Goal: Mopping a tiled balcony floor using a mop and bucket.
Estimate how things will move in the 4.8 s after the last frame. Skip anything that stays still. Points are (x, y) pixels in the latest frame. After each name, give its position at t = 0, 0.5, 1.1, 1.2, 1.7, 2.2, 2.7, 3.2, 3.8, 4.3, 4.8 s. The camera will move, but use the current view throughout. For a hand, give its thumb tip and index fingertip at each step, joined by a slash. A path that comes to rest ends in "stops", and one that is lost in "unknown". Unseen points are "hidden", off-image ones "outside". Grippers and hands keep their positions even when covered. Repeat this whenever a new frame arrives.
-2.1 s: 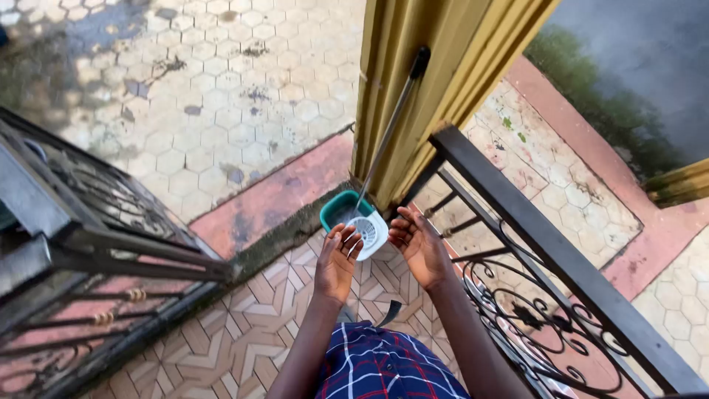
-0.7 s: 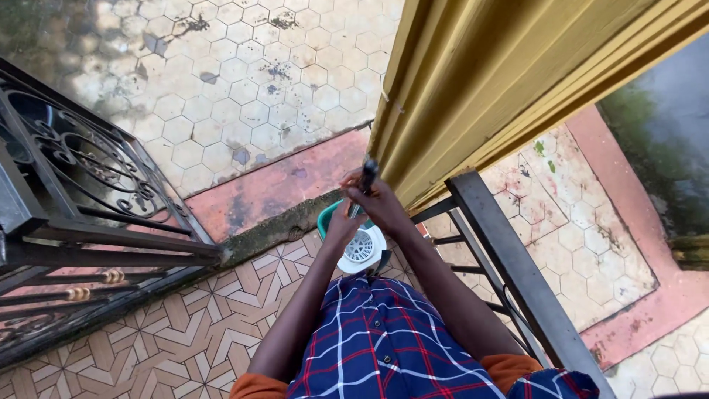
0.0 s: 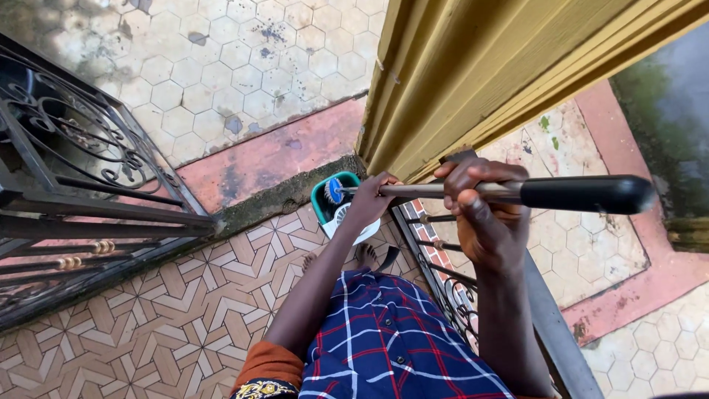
mop with metal pole and blue head: (404, 191) (390, 192) (358, 203) (355, 200) (286, 186) (265, 215) (275, 211) (283, 214) (280, 220) (274, 230) (249, 253)
green mop bucket with white wringer: (342, 206) (342, 206) (342, 206) (342, 206) (342, 206) (342, 206) (342, 206) (342, 206) (342, 206) (342, 208) (335, 231)
left hand: (396, 192)/(398, 183) (388, 199)/(389, 190) (365, 213)/(364, 200) (370, 207)/(366, 197) (298, 177)/(300, 174) (285, 201)/(289, 200) (295, 201)/(298, 199) (301, 205)/(304, 207) (303, 206)/(302, 206) (298, 209)/(302, 209) (282, 232)/(289, 230)
right hand: (466, 196)/(477, 173) (432, 186)/(433, 176) (360, 210)/(358, 200) (362, 201)/(359, 195) (336, 210)/(346, 192) (363, 224)/(368, 222) (378, 208)/(377, 211) (376, 204)/(377, 204) (375, 214)/(378, 214) (353, 204)/(350, 210) (346, 225)/(343, 231)

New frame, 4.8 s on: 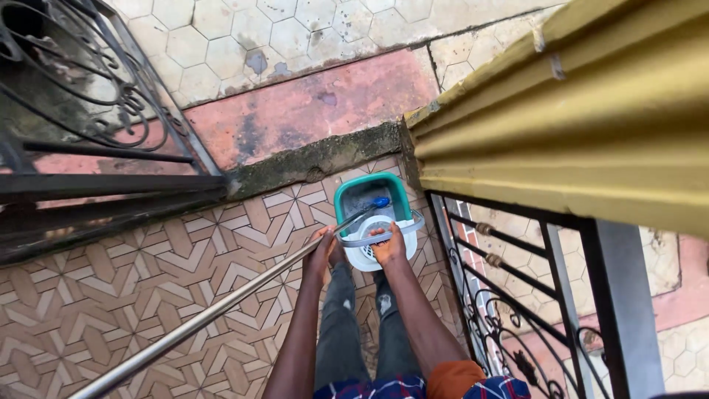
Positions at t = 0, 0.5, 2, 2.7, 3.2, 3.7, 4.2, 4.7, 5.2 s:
mop with metal pole and blue head: (290, 262) (261, 302) outside outside outside outside outside outside outside
green mop bucket with white wringer: (376, 221) (374, 271) outside outside outside outside outside outside outside
left hand: (327, 231)/(333, 227) (322, 282)/(328, 281) outside outside outside outside outside outside outside
right hand: (394, 222)/(389, 227) (400, 276)/(392, 284) outside outside outside outside outside outside outside

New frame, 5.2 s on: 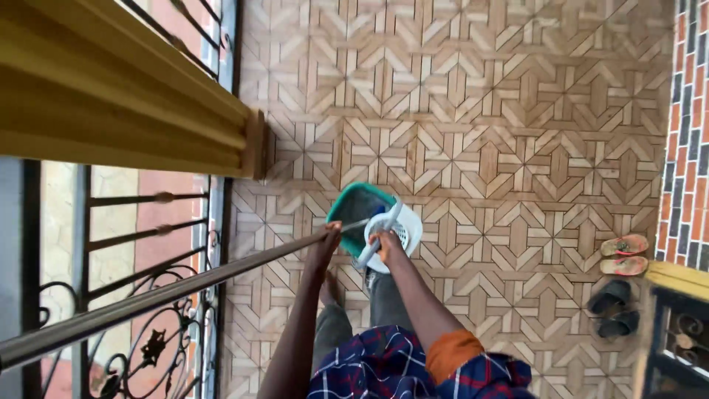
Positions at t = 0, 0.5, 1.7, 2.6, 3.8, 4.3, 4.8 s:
mop with metal pole and blue head: (304, 243) (336, 218) (345, 209) (417, 196) (418, 252) (455, 252) (533, 261)
green mop bucket with white wringer: (373, 225) (386, 191) stops
left hand: (339, 229)/(342, 228) (357, 198)/(358, 196) (369, 188)/(368, 189) (417, 206)/(409, 187) (404, 234)/(407, 223) (425, 215)/(415, 217) (463, 223)/(464, 210)
right hand: (379, 228)/(373, 234) (387, 201)/(387, 201) (416, 191)/(411, 187) (421, 186)/(419, 175) (470, 331)/(457, 304) (617, 379)/(594, 369) outside

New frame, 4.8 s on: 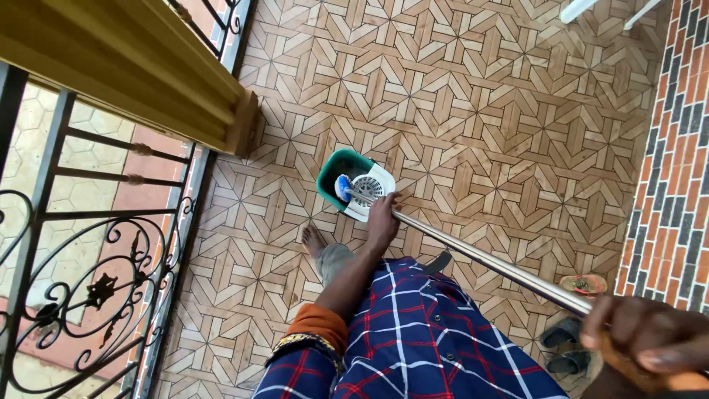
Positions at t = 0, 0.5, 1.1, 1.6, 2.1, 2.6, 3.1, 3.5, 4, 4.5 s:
mop with metal pole and blue head: (427, 231) (450, 238) (457, 254) (448, 258) (436, 252) (431, 244) (443, 242) (441, 238) stops
left hand: (397, 208)/(400, 196) (443, 230)/(461, 213) (467, 256)/(487, 236) (454, 258)/(473, 234) (425, 245)/(429, 239) (422, 237)/(427, 232) (451, 230)/(445, 226) (445, 224)/(438, 223) (453, 228)/(438, 223) (453, 235)/(431, 238)
right hand: outside/(680, 355) (523, 280)/(527, 284) (504, 282)/(502, 293) (480, 275)/(477, 283) (463, 273)/(461, 274) (464, 282)/(466, 278) (505, 269)/(500, 269) (516, 271)/(514, 247) (521, 282)/(514, 259) (530, 293)/(518, 287)

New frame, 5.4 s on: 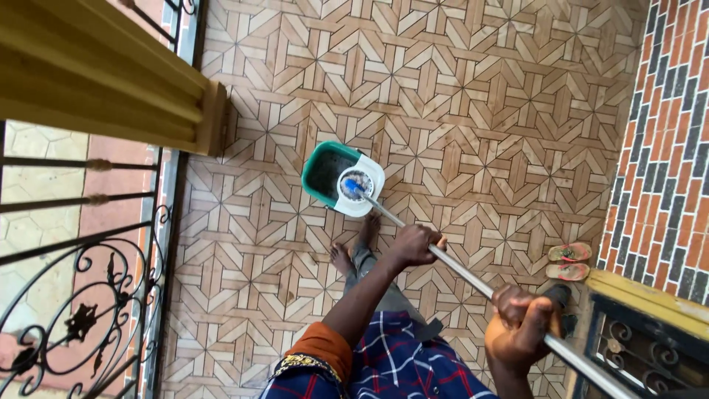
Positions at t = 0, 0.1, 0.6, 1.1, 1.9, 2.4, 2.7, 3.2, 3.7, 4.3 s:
mop with metal pole and blue head: (430, 247) (430, 246) (426, 249) (417, 266) (411, 244) (415, 272) (412, 296) (433, 287) (477, 269) (463, 240)
left hand: (446, 242)/(433, 251) (446, 243)/(427, 251) (435, 248)/(418, 251) (430, 241)/(414, 247) (425, 231)/(412, 239) (428, 248)/(415, 252) (424, 263)/(411, 263) (434, 254)/(424, 251) (462, 241)/(449, 241) (452, 220)/(438, 221)
right hand: (543, 306)/(521, 306) (543, 309)/(523, 306) (522, 308)/(499, 308) (501, 345)/(489, 320) (502, 324)/(487, 304) (501, 367)/(488, 344) outside/(464, 382) (503, 385)/(493, 368) (586, 348)/(561, 333) (574, 295)/(552, 284)

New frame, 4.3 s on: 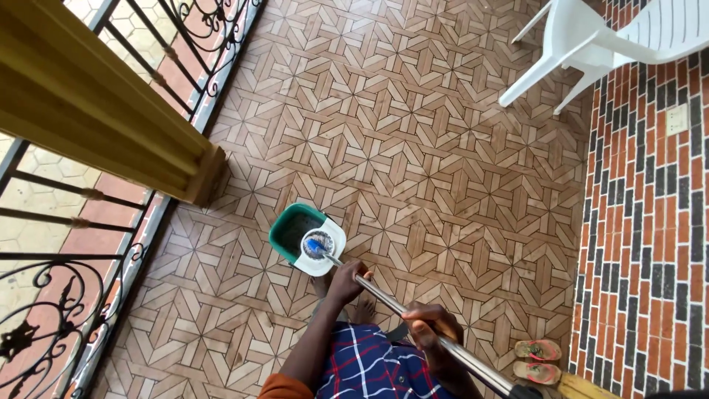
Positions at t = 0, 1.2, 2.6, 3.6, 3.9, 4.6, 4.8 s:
mop with metal pole and blue head: (363, 283) (379, 242) (425, 175) (387, 110) (392, 89) (401, 27) outside
left hand: (373, 273)/(361, 274) (359, 257)/(356, 241) (404, 204)/(388, 210) (372, 170)/(357, 186) (372, 155)/(358, 172) (366, 99)/(361, 108) (368, 67)/(365, 72)
right hand: (416, 323)/(407, 316) (421, 232)/(414, 232) (481, 127)/(469, 124) outside outside outside outside

